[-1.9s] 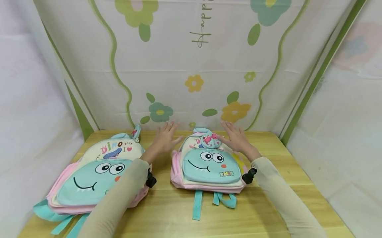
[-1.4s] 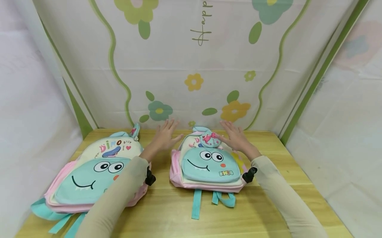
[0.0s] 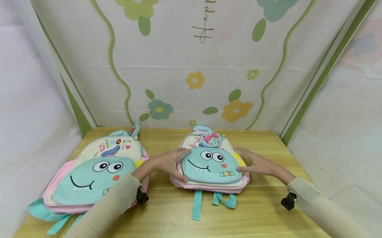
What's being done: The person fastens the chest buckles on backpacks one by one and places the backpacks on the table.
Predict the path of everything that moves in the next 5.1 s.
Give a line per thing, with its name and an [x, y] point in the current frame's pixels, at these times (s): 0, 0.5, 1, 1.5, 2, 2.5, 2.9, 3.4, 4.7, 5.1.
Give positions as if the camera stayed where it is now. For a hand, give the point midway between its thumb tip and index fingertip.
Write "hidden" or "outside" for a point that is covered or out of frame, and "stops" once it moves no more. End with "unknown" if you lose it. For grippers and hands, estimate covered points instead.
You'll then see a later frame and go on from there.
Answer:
small pink and teal dinosaur backpack with round pouch: [208, 163] [208, 163] [209, 162] [209, 163] [209, 163] [209, 163] [210, 162] [210, 160] [224, 154] [227, 152]
left hand: [189, 165] [189, 165] [189, 166] [189, 166] [189, 166] [189, 167] [189, 167] [189, 166] [200, 169] [206, 169]
right hand: [237, 158] [239, 165] [241, 168] [241, 169] [241, 170] [242, 169] [242, 167] [243, 162] [249, 137] [245, 129]

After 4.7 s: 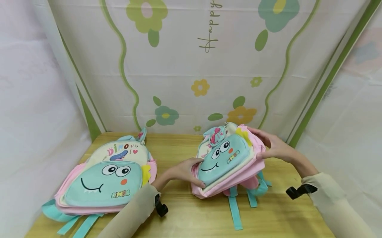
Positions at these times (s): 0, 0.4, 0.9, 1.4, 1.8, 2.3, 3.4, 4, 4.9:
small pink and teal dinosaur backpack with round pouch: [228, 159] [232, 157] [233, 153] [233, 150] [232, 150] [231, 150] [219, 151] [213, 151] [207, 152]
left hand: [205, 174] [210, 173] [214, 171] [220, 169] [218, 170] [215, 168] [208, 127] [209, 125] [200, 124]
right hand: [253, 143] [249, 134] [246, 130] [241, 126] [238, 125] [238, 126] [217, 129] [214, 131] [212, 136]

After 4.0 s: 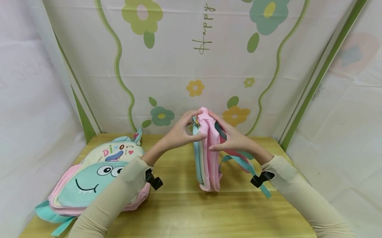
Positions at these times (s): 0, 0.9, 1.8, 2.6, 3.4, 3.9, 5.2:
small pink and teal dinosaur backpack with round pouch: [208, 149] [202, 150] [194, 151] [189, 154] [188, 158] [194, 160] [207, 165]
left hand: [204, 124] [195, 124] [181, 124] [169, 130] [168, 143] [171, 147] [180, 166]
right hand: [209, 130] [206, 135] [209, 146] [209, 167] [210, 170] [215, 171] [229, 175]

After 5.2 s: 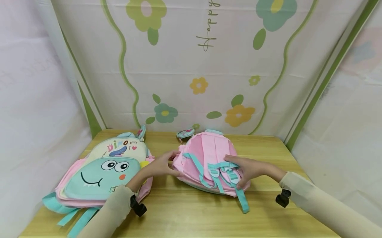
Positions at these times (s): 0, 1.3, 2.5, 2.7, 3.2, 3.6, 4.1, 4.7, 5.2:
left hand: [181, 164] [181, 170] [215, 161] [219, 163] [225, 166] [227, 166] [229, 169] [226, 166] [221, 164]
right hand: [231, 174] [232, 173] [230, 172] [229, 172] [226, 170] stops

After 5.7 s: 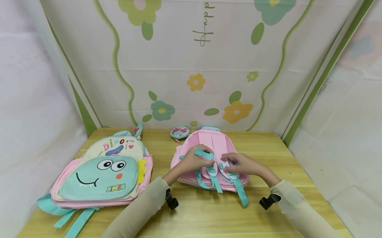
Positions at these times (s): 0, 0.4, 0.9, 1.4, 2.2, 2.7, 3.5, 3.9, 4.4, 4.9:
left hand: [215, 160] [210, 161] [204, 163] [202, 161] [204, 159] stops
right hand: [224, 165] [223, 165] [224, 167] [224, 166] [215, 164] [215, 165] [214, 168] [214, 168] [215, 167] [216, 163]

